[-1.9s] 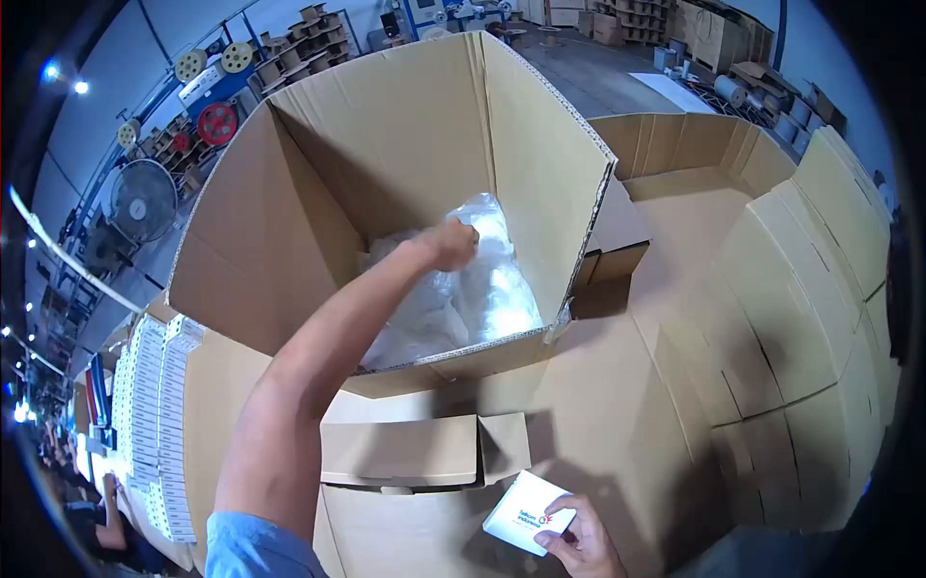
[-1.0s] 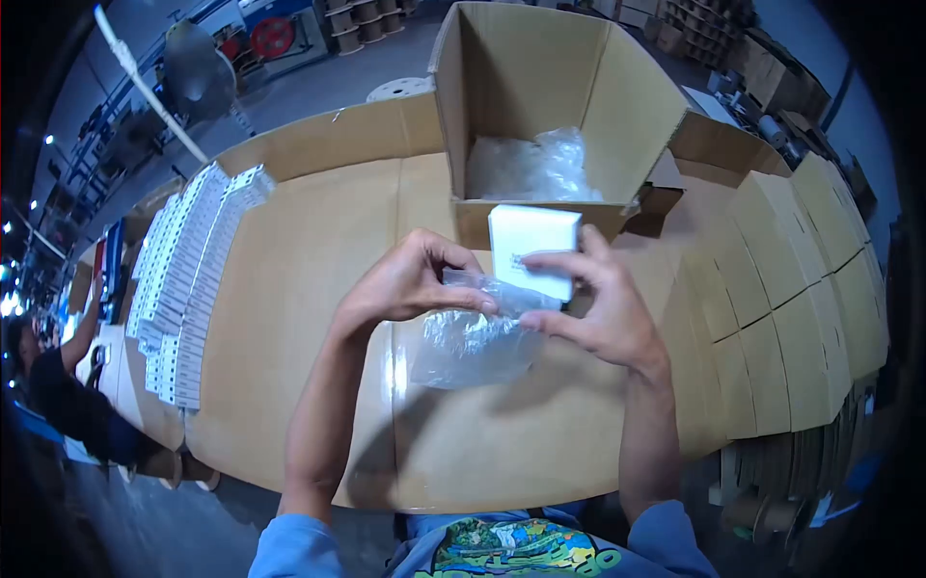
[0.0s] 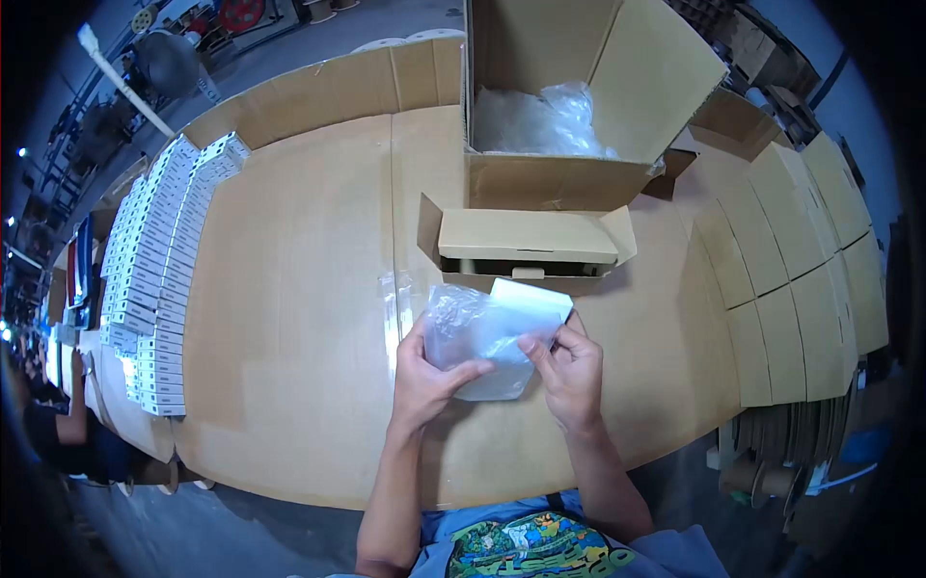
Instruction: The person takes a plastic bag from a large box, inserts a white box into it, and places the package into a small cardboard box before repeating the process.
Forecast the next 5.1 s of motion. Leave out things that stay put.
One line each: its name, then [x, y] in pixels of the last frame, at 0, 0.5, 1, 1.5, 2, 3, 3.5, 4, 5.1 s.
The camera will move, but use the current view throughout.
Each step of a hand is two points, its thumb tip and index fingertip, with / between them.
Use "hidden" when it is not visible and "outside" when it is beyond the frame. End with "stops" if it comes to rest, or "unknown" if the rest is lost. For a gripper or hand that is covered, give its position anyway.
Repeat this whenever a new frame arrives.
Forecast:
small white box with logo: [524, 318] [594, 259] [523, 327] [527, 324] [526, 324] [532, 342] [630, 299] [544, 299] [542, 328]
clear plastic bag: [477, 344] [496, 351] [481, 341] [499, 347] [504, 345] [492, 332] [495, 370] [504, 392] [490, 388]
left hand: [492, 355]/[466, 316] [508, 371]/[489, 346] [474, 341]/[414, 295] [493, 321]/[494, 299] [497, 325]/[497, 308] [520, 377]/[447, 301] [520, 409]/[458, 324] [518, 431]/[468, 340] [503, 412]/[469, 367]
right hand: [520, 339]/[521, 331] [586, 294]/[590, 276] [516, 344]/[526, 342] [516, 347]/[532, 342] [517, 346]/[531, 340] [519, 361]/[531, 353] [636, 330]/[636, 317] [555, 330]/[568, 322] [573, 320]/[591, 291]

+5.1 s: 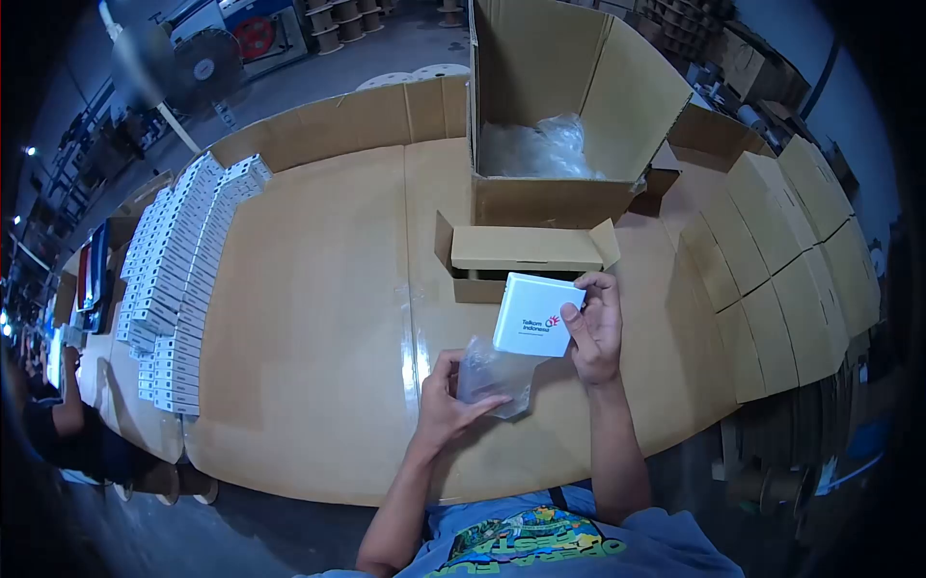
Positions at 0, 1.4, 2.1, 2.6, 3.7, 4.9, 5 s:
small white box with logo: [538, 315] [480, 341] [494, 369] [500, 378] [532, 360] [629, 261] [629, 240]
clear plastic bag: [496, 377] [492, 392] [493, 371] [497, 377] [522, 359] [623, 257] [625, 233]
small cardboard box with lid: [525, 259] [525, 259] [525, 259] [525, 259] [525, 259] [565, 234] [563, 241]
left hand: [508, 399]/[477, 358] [472, 365]/[471, 357] [437, 357]/[451, 321] [478, 361]/[486, 358] [484, 326]/[492, 328] [548, 258]/[538, 217] [548, 260]/[539, 217]
right hand: [564, 307]/[578, 283] [522, 336]/[527, 312] [530, 372]/[533, 347] [520, 372]/[516, 361] [554, 359]/[554, 339] [653, 257]/[653, 248] [651, 244]/[656, 235]

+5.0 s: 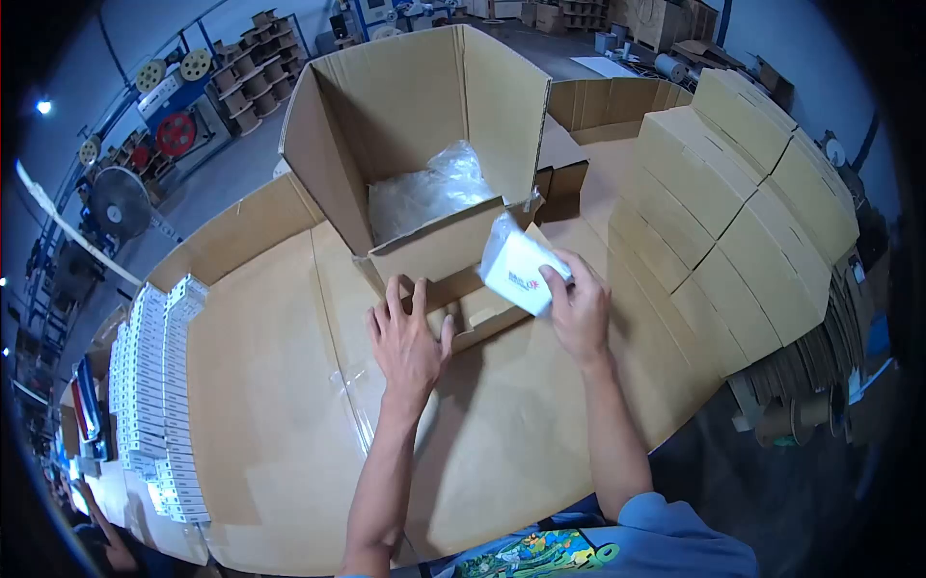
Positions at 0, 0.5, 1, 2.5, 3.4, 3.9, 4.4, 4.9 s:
small white box with logo: [525, 272] [517, 273] [511, 284] [518, 279] stops
small white box with logo: hidden hidden hidden [203, 336] [504, 366] [514, 388] [528, 372] [544, 352]
clear plastic bag: hidden hidden hidden hidden hidden [457, 172] [456, 182] [452, 205]
left hand: [445, 321]/[421, 283] [439, 320]/[414, 290] [327, 354]/[310, 322] [206, 358]/[194, 349] [402, 233]/[399, 216] [451, 155]/[448, 149] unknown
right hand: [547, 271]/[552, 258] [529, 276]/[529, 263] [520, 281]/[523, 270] [413, 376]/[420, 346] [498, 398]/[494, 382] [515, 415]/[510, 401] unknown

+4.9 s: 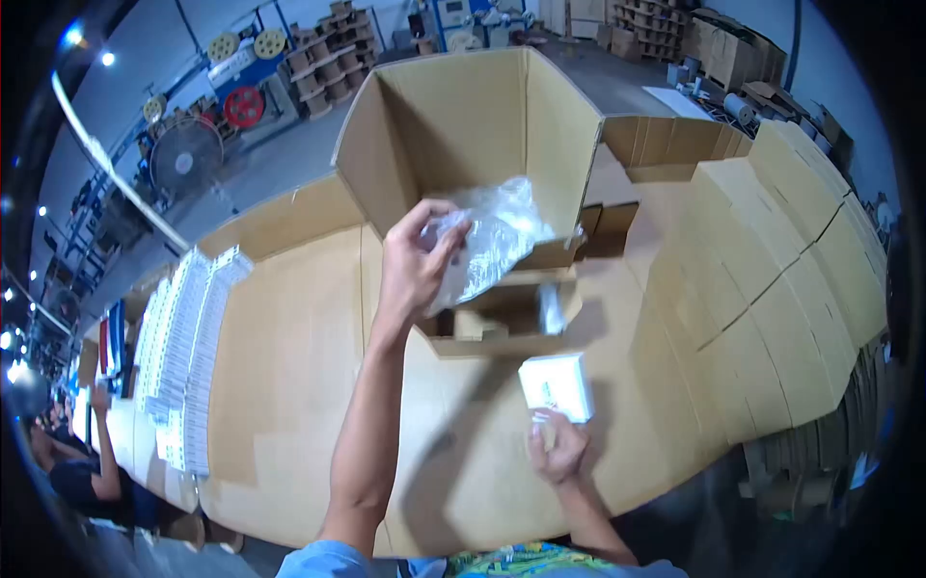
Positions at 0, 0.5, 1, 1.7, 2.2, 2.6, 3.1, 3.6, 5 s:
small white box with logo: [556, 389] [460, 406] [451, 415] [478, 411] [488, 420] [483, 405] [441, 439] [425, 437] [433, 460]
clear plastic bag: [488, 236] [417, 450] [420, 445] [426, 440] [431, 439] [434, 463] [429, 475] [429, 465] [431, 457]
left hand: [470, 224]/[462, 220] [390, 408]/[393, 403] [408, 443]/[402, 435] [354, 423]/[371, 400] [428, 462]/[413, 434] [438, 471]/[423, 451] [435, 473]/[423, 442] [395, 440]/[415, 430] [411, 449]/[414, 438]
right hand: [533, 426]/[534, 412] [454, 434]/[459, 434] [440, 441]/[449, 437] [463, 439]/[466, 441] [471, 447]/[473, 447] [486, 436]/[483, 425] [444, 467]/[449, 454] [444, 445]/[450, 402] [463, 448]/[466, 445]

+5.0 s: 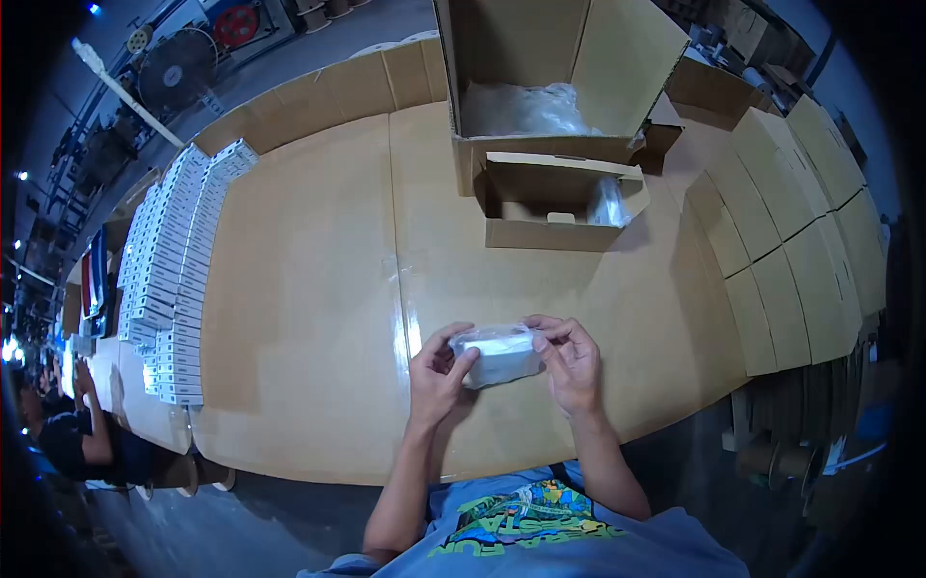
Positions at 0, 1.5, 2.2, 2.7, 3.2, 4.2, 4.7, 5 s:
small white box with logo: [498, 357] [519, 352] [520, 360] [586, 317] [631, 176] [609, 194] [606, 202] [606, 202]
clear plastic bag: [495, 354] [514, 348] [515, 355] [580, 312] [630, 170] [609, 190] [606, 201] [606, 201]
left hand: [470, 345]/[472, 332] [482, 342]/[492, 339] [475, 334]/[493, 326] [518, 294]/[520, 275] [567, 238]/[571, 224] [551, 219]/[552, 186] [316, 212]/[310, 193] [241, 189]/[231, 170]
right hand: [535, 341]/[539, 338] [552, 344]/[548, 335] [539, 376]/[533, 348] [602, 322]/[606, 299] [642, 194]/[655, 177] [612, 209]/[618, 202] [621, 211]/[629, 187] [608, 210]/[612, 194]

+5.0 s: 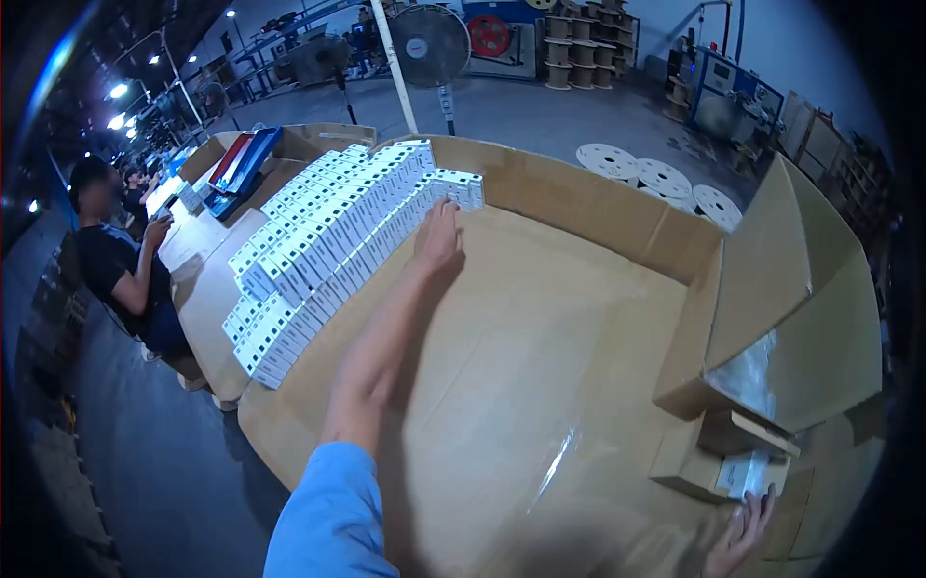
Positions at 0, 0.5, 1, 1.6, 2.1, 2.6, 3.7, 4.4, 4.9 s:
small white box with logo: [446, 205] [440, 195] [525, 393] [696, 544] [745, 553] [755, 551] [661, 560] [642, 566] [633, 577]
clear plastic bag: hidden hidden hidden hidden [761, 360] [792, 349] outside outside outside
left hand: [455, 234]/[456, 208] [444, 204]/[447, 189] [493, 414]/[490, 397] [780, 437]/[792, 424] [749, 377]/[760, 368] [799, 334]/[796, 325] [600, 544]/[585, 557] [624, 571]/[639, 563] [627, 546]/[626, 538]
right hand: [745, 507]/[755, 491] [737, 498]/[736, 486] [579, 479]/[605, 436] [670, 567]/[673, 557] [722, 573]/[728, 560] [729, 576]/[738, 560] [634, 573]/[627, 571] outside/[615, 576] outside

